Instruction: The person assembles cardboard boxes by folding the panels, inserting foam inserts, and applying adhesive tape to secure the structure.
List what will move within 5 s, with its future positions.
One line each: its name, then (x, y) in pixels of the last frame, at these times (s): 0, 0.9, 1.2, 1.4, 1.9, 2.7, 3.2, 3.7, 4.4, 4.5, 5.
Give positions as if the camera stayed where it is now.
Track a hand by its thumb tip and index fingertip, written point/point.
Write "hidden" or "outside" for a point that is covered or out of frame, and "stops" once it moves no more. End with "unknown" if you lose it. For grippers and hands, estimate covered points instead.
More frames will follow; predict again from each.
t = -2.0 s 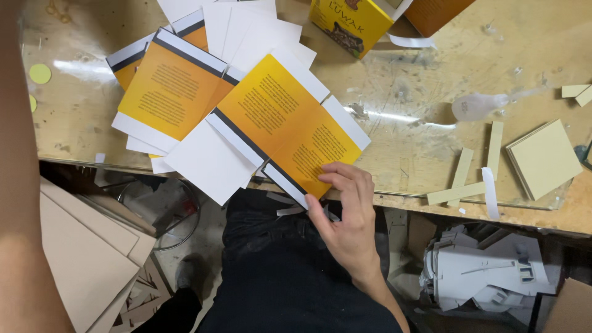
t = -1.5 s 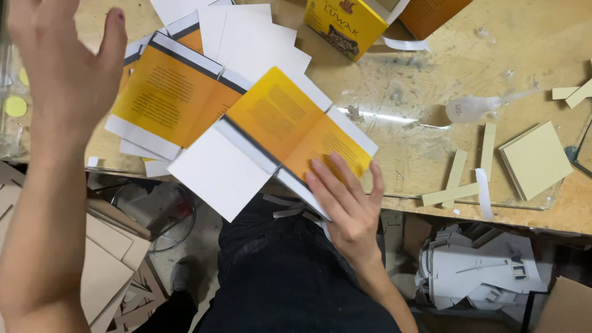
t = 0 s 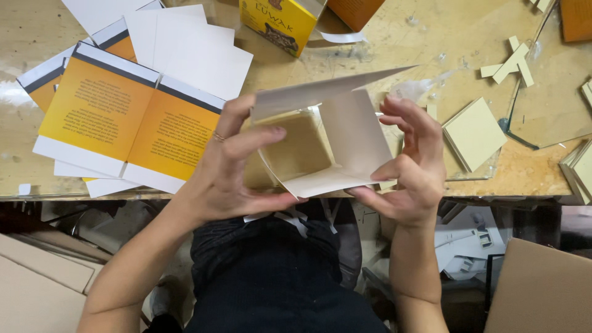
yellow Luwak coffee box: (319, 139) (322, 117) (316, 105) (327, 112) (333, 106) (328, 115) (310, 92) (327, 66) (316, 151) (295, 184) (345, 105)
left hand: (304, 194)/(274, 136) (320, 182)/(256, 108) (326, 163)/(263, 112) (339, 180)/(267, 135) (305, 150)/(307, 114) (327, 188)/(279, 133) (239, 112)/(247, 63) (304, 122)/(309, 111) (276, 232)/(232, 111) (248, 251)/(256, 102) (310, 138)/(326, 128)
right hand: (352, 185)/(372, 174) (322, 199)/(335, 186) (354, 179)/(369, 165) (356, 181)/(345, 174) (341, 170)/(345, 157) (300, 192)/(310, 161) (382, 100)/(364, 100) (350, 127)/(341, 110) (378, 149)/(359, 148) (367, 155)/(360, 152) (311, 199)/(323, 157)

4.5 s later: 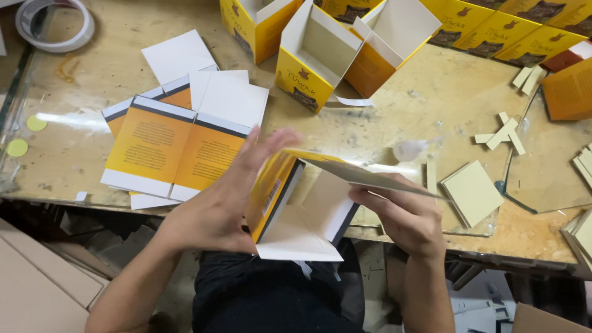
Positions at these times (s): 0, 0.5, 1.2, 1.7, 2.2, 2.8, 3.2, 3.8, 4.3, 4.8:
yellow Luwak coffee box: (307, 202) (343, 155) (318, 143) (320, 133) (314, 128) (322, 132) (294, 169) (345, 223) (335, 224) (330, 221)
left hand: (263, 259)/(283, 146) (321, 178)/(334, 171) (335, 170)/(348, 174) (339, 161)/(336, 166) (332, 148)/(337, 155) (345, 156)/(341, 164) (271, 243)/(284, 109) (293, 268)/(375, 174) (292, 250)/(359, 185) (290, 238)/(348, 173)
right hand: (367, 198)/(361, 194) (317, 231)/(330, 196) (320, 213)/(352, 183) (336, 198)/(342, 203) (327, 205)/(326, 203) (342, 202)/(350, 203) (398, 264)/(375, 257) (332, 297)/(292, 308) (322, 318)/(335, 304) (341, 286)/(354, 288)

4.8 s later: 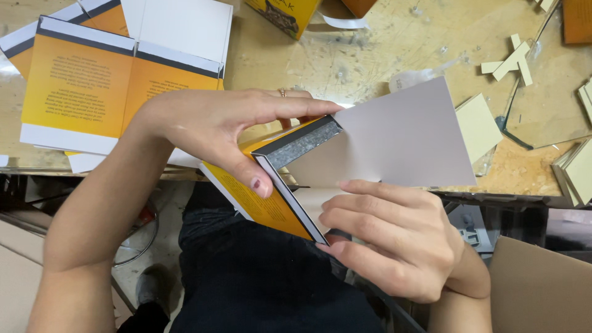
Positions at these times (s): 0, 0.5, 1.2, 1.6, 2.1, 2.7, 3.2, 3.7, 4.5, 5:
yellow Luwak coffee box: (319, 171) (328, 150) (291, 121) (312, 132) (313, 136) (309, 131) (308, 127) (304, 127) (295, 118) (272, 106)
left hand: (270, 194)/(340, 110) (274, 196)/(333, 95) (234, 203)/(267, 63) (275, 221)/(257, 96) (273, 213)/(265, 137) (278, 193)/(270, 135) (269, 170)/(268, 131) (276, 165)/(266, 126) (311, 172)/(277, 87) (295, 114)/(296, 96)
right hand: (334, 248)/(350, 248) (346, 220)/(357, 206) (505, 196)/(510, 193) (340, 205)/(381, 140) (339, 211)/(363, 153) (355, 187)/(359, 146) (341, 176)/(360, 150) (337, 169)/(365, 145) (339, 193)/(340, 188) (308, 189)/(306, 186)

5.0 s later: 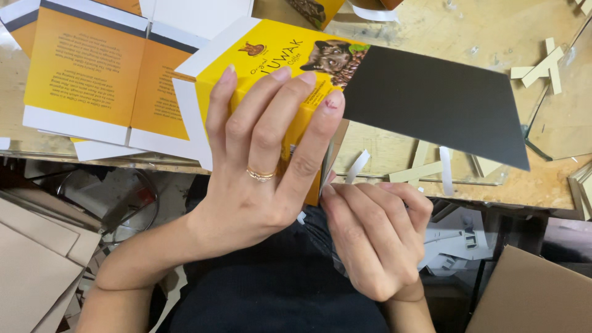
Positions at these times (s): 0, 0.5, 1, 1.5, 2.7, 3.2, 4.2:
yellow Luwak coffee box: (301, 106) (319, 118) (326, 122) (330, 127) (336, 128) (341, 127) (333, 128)
left hand: (324, 117)/(332, 100) (347, 170)/(318, 83) (338, 160)/(339, 84) (355, 182)/(346, 88) (306, 196)/(309, 65) (313, 194)/(314, 82) (321, 192)/(317, 81)
right hand: (332, 199)/(329, 194) (382, 183)/(380, 191) (346, 207)/(343, 195) (344, 192)/(345, 201) (379, 185)/(403, 69) (376, 180)/(399, 96) (380, 178)/(359, 127)

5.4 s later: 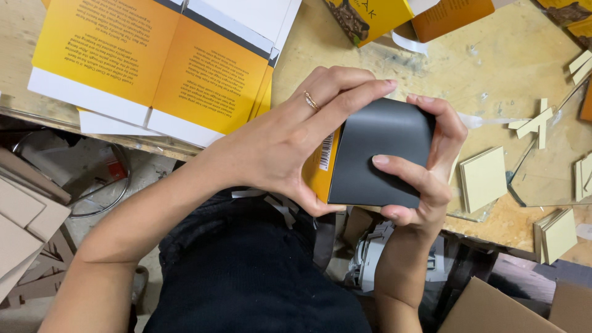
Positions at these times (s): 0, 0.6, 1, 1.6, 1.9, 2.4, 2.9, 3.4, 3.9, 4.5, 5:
yellow Luwak coffee box: (370, 153) (368, 150) (366, 152) (369, 149) (367, 151) (366, 152) (369, 151) (371, 142) (371, 146) (382, 93) (368, 65)
left hand: (348, 215)/(386, 92) (347, 212)/(385, 121) (349, 207)/(384, 120) (345, 210)/(380, 115) (348, 209)/(377, 116) (347, 211)/(377, 117) (350, 207)/(380, 118) (351, 198)/(385, 145) (346, 206)/(369, 184) (325, 99)/(316, 12) (315, 153)/(338, 3)
right hand: (397, 207)/(376, 162) (394, 209)/(373, 161) (391, 209)/(372, 158) (382, 220)/(428, 95) (385, 211)/(405, 132) (384, 211)/(386, 193) (345, 203)/(338, 197) (373, 216)/(427, 103) (372, 231)/(451, 192) (398, 205)/(398, 153) (470, 187)/(520, 163)

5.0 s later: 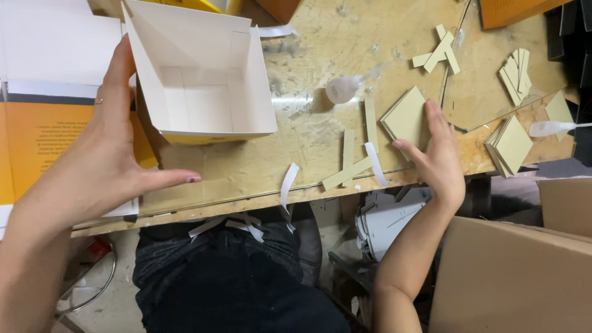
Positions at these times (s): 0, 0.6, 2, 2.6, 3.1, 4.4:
yellow Luwak coffee box: (202, 79) (200, 80) (232, 141) (237, 144) (237, 160) (242, 161)
beige square cardboard insert: (407, 120) (459, 122) hidden (217, 176) hidden (220, 170)
left hand: (198, 180)/(127, 36) (194, 150)/(138, 14) (178, 150)/(177, 156) (213, 179)/(164, 107) (212, 216)/(208, 212) (210, 212)/(212, 213)
right hand: (393, 140)/(431, 99) (472, 134)/(467, 109) (238, 210)/(229, 208) (265, 201)/(202, 193) (238, 226)/(259, 203) (247, 207)/(241, 207)

